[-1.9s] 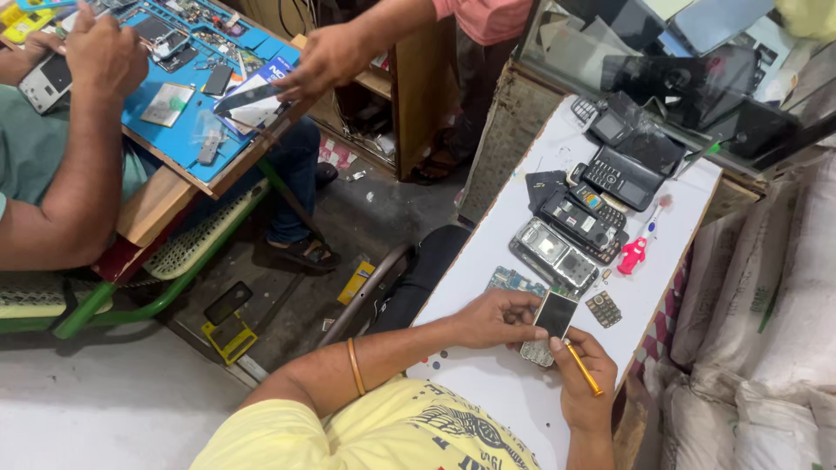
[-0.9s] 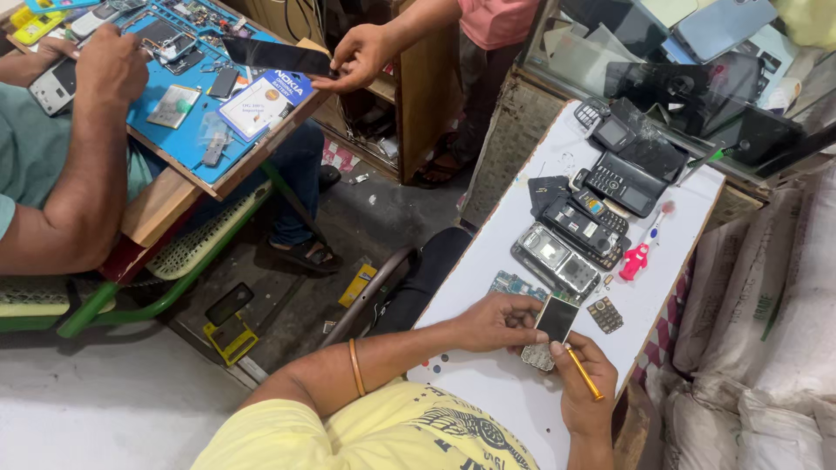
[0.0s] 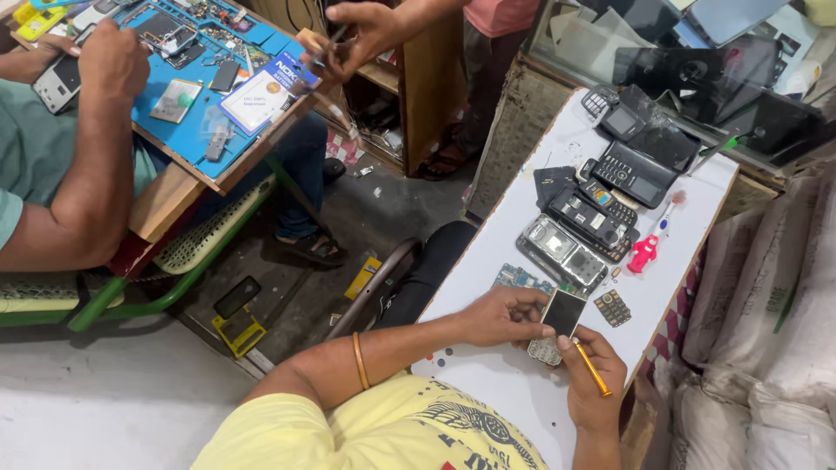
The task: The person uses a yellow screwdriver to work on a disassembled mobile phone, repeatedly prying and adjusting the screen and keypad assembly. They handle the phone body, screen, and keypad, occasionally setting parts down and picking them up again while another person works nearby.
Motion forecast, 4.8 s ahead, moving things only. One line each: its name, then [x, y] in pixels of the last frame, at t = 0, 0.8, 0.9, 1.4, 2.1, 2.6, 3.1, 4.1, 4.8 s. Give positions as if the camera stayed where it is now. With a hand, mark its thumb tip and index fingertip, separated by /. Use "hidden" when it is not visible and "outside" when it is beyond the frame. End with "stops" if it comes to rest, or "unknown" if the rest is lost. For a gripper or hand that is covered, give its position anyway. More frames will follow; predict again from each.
left hand: [547, 334]/[559, 314] [545, 338]/[554, 320] [547, 341]/[556, 320] [545, 340]/[558, 318] [541, 341]/[560, 316] [540, 343]/[559, 315] [542, 335]/[560, 310] [541, 321]/[528, 307] unknown

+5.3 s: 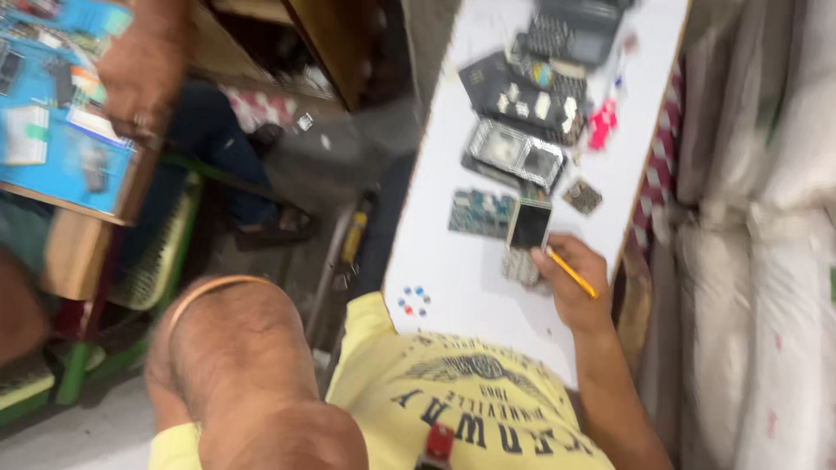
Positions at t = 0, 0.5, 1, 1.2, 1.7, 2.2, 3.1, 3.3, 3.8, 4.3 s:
phone circuit board with screen and keypad: [526, 239] [522, 240] [520, 235] [511, 236] [516, 223] [511, 224] [510, 227] [509, 224] [507, 229] [502, 232]
yellow screwdriver: [571, 273] [565, 274] [563, 265] [555, 266] [563, 257] [555, 261] [556, 263] [555, 262] [553, 265] [548, 269]
right hand: [537, 261]/[533, 247] [533, 257]/[527, 244] [532, 251]/[523, 235] [522, 253]/[516, 235] [532, 243]/[530, 223] [527, 248]/[524, 227] [525, 250]/[525, 229] [525, 250]/[525, 228] [523, 252]/[521, 230] [518, 256]/[515, 234]

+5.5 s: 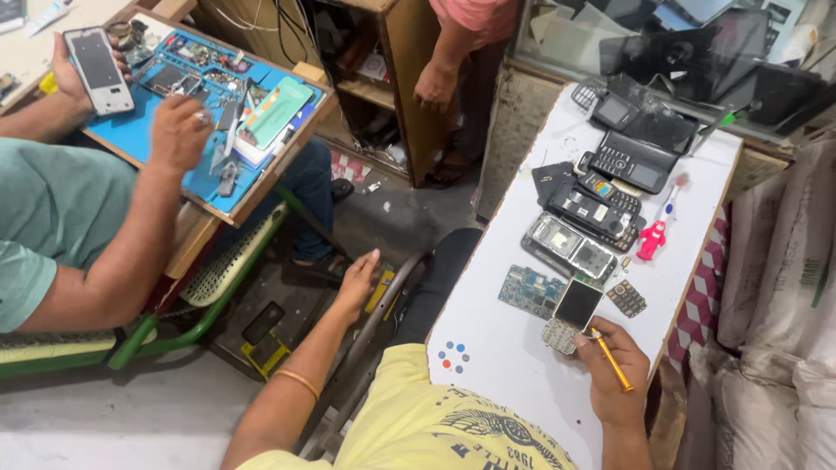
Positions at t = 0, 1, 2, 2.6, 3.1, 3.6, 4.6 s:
left hand: [380, 256]/[381, 257] [439, 287]/[426, 247] [447, 223]/[438, 179] [556, 334]/[555, 265] [557, 343]/[558, 279] [428, 226]/[370, 151] [387, 248]/[361, 203]

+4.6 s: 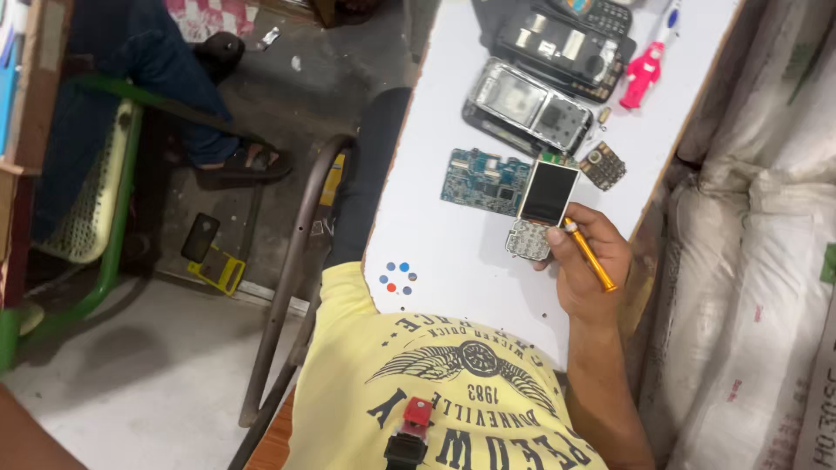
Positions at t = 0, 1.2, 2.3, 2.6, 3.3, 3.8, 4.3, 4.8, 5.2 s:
phone circuit board with screen and keypad: [542, 209] [510, 208] [509, 208] [510, 207] [510, 210] [509, 211] [512, 206] stops
yellow screwdriver: [589, 255] [557, 249] [556, 252] [554, 249] [555, 251] [553, 251] [561, 248] stops
left hand: [280, 186]/[216, 131] [501, 233]/[503, 221] [499, 231]/[499, 222] [499, 230]/[501, 221] [501, 238]/[506, 222] [496, 231]/[503, 222] [499, 233]/[508, 210] [495, 238]/[507, 209] [490, 232]/[503, 206]
right hand: [556, 237]/[559, 212] [524, 234]/[525, 207] [521, 236]/[525, 207] [521, 235]/[525, 208] [520, 236]/[527, 209] [516, 233]/[525, 209] [526, 229]/[528, 205] stops

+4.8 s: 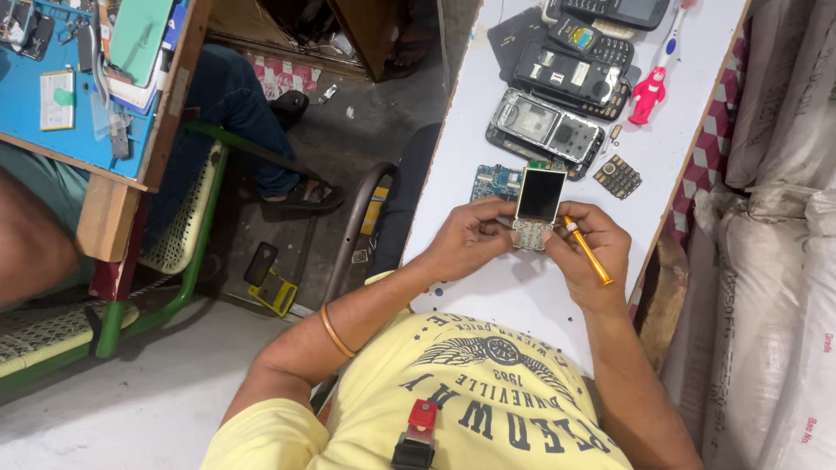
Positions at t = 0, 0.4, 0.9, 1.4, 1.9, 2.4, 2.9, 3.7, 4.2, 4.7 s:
phone circuit board with screen and keypad: [537, 209] [534, 206] [538, 205] [536, 207] [534, 204] [522, 196] [516, 189] stops
yellow screwdriver: [588, 251] [586, 250] [588, 250] [589, 249] [587, 245] [595, 247] [603, 259] [560, 257] stops
left hand: [516, 241]/[528, 212] [511, 234]/[524, 209] [511, 248]/[521, 203] [523, 237]/[528, 215] [523, 237]/[533, 210] [515, 224]/[523, 201] [510, 215]/[520, 186] [507, 217]/[515, 179] [510, 223]/[519, 180] [504, 211]/[521, 187]
right hand: [547, 234]/[553, 208] [544, 235]/[549, 208] [549, 233]/[556, 207] [549, 233]/[551, 207] [547, 231]/[551, 204] [573, 218]/[565, 192] [599, 219]/[560, 210] [536, 236]/[541, 218] stops

